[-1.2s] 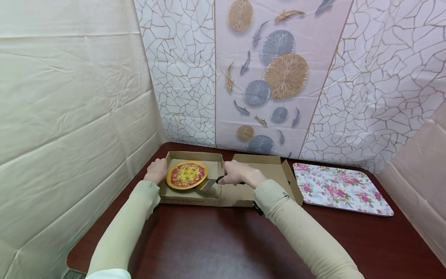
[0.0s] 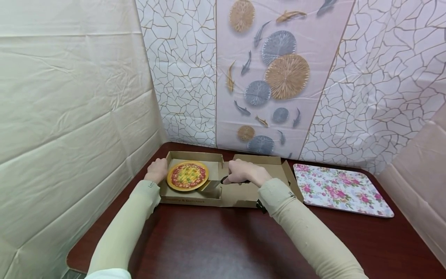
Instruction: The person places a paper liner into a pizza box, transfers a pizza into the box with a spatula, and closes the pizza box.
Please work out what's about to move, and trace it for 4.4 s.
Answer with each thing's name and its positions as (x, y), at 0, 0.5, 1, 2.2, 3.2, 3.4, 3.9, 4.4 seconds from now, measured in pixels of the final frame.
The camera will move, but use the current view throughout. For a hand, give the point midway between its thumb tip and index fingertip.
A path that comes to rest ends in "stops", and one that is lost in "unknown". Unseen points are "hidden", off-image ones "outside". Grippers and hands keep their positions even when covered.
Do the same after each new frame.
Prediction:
metal spatula with black handle: (217, 184) (219, 184) (223, 183) (234, 176) (244, 171) (247, 170) (254, 169) (261, 169)
right hand: (233, 183) (236, 183) (242, 184) (255, 182) (265, 181) (268, 180) (273, 180) (279, 180)

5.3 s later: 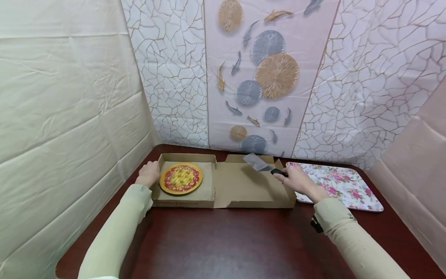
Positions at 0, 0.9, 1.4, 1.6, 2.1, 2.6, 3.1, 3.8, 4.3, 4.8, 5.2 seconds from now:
metal spatula with black handle: (263, 166) (271, 166) (278, 165) (281, 166) (285, 165) (291, 167) (299, 170) (304, 173) (306, 176) (307, 178) (308, 180)
right hand: (282, 178) (289, 180) (294, 177) (296, 179) (303, 181) (310, 182) (317, 183) (323, 186) (325, 189) (325, 192) (326, 194)

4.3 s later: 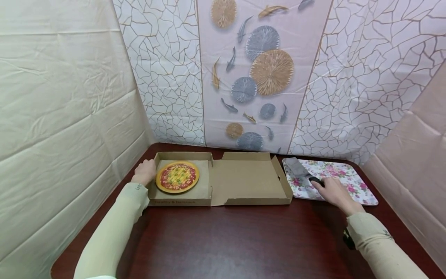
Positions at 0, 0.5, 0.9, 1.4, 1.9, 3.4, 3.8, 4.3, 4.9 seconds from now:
metal spatula with black handle: (302, 173) (302, 174) (304, 176) (304, 176) (302, 176) (303, 177) (311, 182) stops
right hand: (320, 185) (321, 188) (322, 190) (322, 191) (320, 192) (321, 195) (318, 183) (294, 188) (297, 183)

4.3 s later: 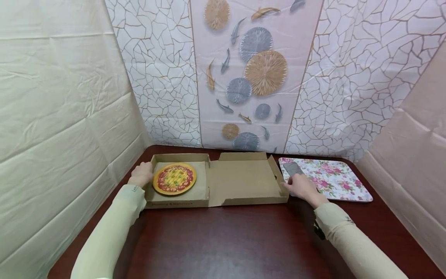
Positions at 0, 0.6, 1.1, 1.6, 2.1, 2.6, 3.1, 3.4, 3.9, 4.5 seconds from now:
brown cardboard pizza box: (213, 182) (213, 182) (216, 180) (223, 181) (228, 179) (230, 178) stops
small round pizza: (175, 179) (175, 179) (177, 182) (184, 186) (187, 188) (190, 190) (195, 192) (196, 193) (197, 193) (201, 194)
left hand: (157, 172) (156, 172) (159, 177) (161, 186) (167, 191) (169, 193) (173, 199) (175, 199) (177, 200) (183, 204)
right hand: (290, 186) (293, 181) (296, 169) (297, 160) (297, 151) (295, 144) (293, 140) (292, 138) (291, 137) (288, 134)

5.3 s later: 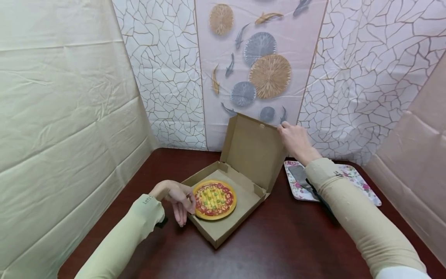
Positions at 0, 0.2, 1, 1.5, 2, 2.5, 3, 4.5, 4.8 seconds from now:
brown cardboard pizza box: (240, 178) (240, 177) (242, 176) (242, 177) (241, 176) (239, 175) (237, 171) (238, 167) (239, 164)
small round pizza: (213, 199) (214, 200) (214, 200) (214, 200) (214, 200) (216, 200) (221, 198) (223, 197) (229, 192)
left hand: (198, 213) (204, 202) (231, 129) (230, 130) (228, 129) (223, 129) (217, 130) (212, 125) (213, 125)
right hand: (287, 132) (285, 131) (282, 131) (278, 132) (284, 156) (281, 157) (279, 148) (279, 143) (280, 138)

